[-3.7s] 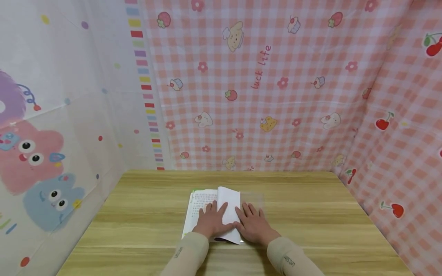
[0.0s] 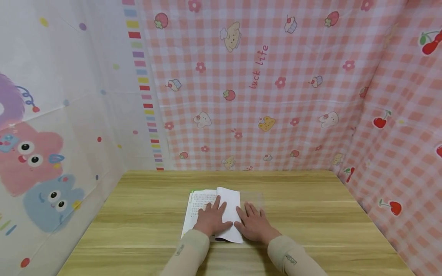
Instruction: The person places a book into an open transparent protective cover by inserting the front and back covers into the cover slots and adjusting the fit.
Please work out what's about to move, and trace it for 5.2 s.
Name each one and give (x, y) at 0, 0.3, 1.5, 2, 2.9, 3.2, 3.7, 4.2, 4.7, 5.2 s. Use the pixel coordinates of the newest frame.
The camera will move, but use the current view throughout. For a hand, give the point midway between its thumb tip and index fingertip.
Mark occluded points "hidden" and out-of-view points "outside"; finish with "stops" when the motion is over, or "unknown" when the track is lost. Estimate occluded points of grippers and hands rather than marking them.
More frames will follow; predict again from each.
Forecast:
left hand: (227, 209) (225, 206) (223, 202) (224, 202) (223, 201) (224, 202) (225, 203) (227, 203) (229, 205) (230, 208)

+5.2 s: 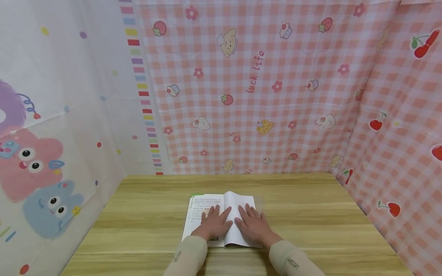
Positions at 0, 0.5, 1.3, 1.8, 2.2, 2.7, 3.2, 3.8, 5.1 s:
transparent plastic book cover: (259, 215) (261, 215) (262, 216) (264, 217) (263, 217) (263, 219) (262, 216) (250, 211) (221, 218)

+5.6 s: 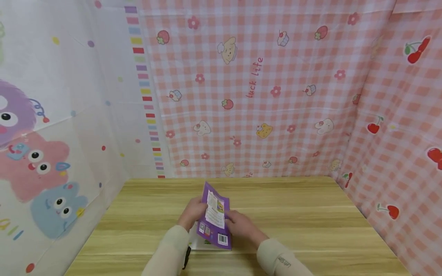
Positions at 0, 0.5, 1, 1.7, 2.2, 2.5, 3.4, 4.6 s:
purple children's storybook: (214, 219) (210, 222) (211, 223) (211, 223) (212, 223) (211, 223) (208, 222) (237, 194)
transparent plastic book cover: (215, 218) (210, 222) (211, 223) (211, 223) (212, 223) (211, 223) (208, 222) (237, 194)
left hand: (208, 201) (196, 207) (206, 213) (208, 214) (207, 214) (211, 216) (223, 219) (230, 184)
right hand: (223, 212) (220, 224) (223, 219) (224, 220) (228, 216) (235, 214) (241, 214) (243, 195)

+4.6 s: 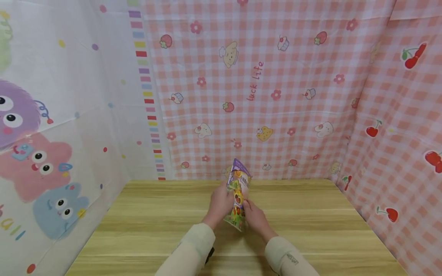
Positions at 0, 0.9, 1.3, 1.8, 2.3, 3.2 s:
purple children's storybook: (238, 196) (237, 210) (236, 227) stops
transparent plastic book cover: (238, 196) (237, 210) (236, 227) stops
left hand: (231, 186) (217, 197) (218, 215) (225, 227) stops
right hand: (243, 197) (253, 203) (245, 212) (242, 218) stops

